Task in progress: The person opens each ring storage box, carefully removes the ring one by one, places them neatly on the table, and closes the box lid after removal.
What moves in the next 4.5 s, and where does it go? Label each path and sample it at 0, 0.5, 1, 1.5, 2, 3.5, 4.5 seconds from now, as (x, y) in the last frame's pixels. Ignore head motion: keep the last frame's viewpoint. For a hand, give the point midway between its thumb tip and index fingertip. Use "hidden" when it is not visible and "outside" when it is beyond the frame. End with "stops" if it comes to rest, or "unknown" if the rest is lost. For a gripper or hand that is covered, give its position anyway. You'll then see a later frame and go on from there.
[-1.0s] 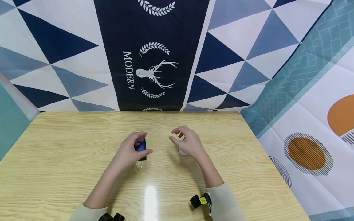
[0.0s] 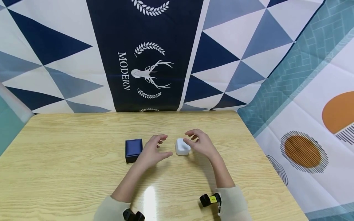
left hand: (175, 145) (180, 146) (183, 147) (185, 147) stops
right hand: (190, 137) (192, 138) (193, 140) (192, 141) (192, 142) stops

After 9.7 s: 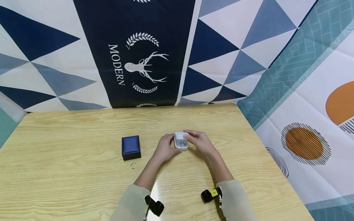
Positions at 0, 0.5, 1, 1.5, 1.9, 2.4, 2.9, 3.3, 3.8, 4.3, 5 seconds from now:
right hand: (190, 133) (189, 132) (189, 131) (190, 130) (190, 130) (193, 129) (197, 128) (197, 129) (195, 134) (190, 140) (188, 144)

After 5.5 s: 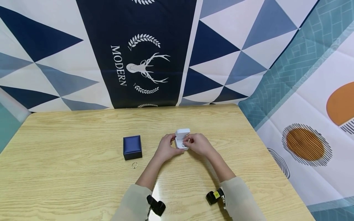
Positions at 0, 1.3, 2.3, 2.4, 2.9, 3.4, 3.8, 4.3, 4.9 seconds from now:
small silver ring: (184, 145) (185, 144) (186, 147) (186, 147) (185, 149) (184, 151) (184, 153) (183, 155) (182, 158)
right hand: (189, 143) (191, 142) (192, 145) (191, 146) (191, 148) (190, 149) (188, 151) (188, 153) (187, 156)

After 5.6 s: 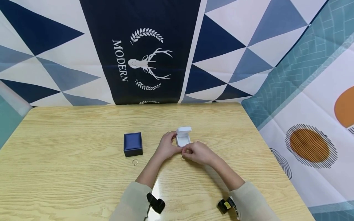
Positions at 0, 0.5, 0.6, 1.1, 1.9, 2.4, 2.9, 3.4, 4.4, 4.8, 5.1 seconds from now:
right hand: (189, 156) (189, 156) (189, 157) (188, 157) (189, 156) (191, 153) (195, 149) (198, 141) (198, 128) (196, 126) (195, 125)

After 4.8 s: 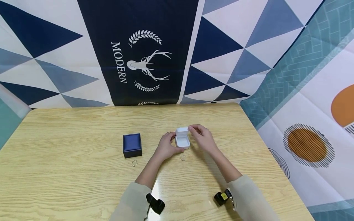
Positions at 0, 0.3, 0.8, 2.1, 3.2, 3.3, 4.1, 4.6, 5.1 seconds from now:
right hand: (195, 127) (194, 126) (193, 126) (191, 129) (191, 133) (191, 134) stops

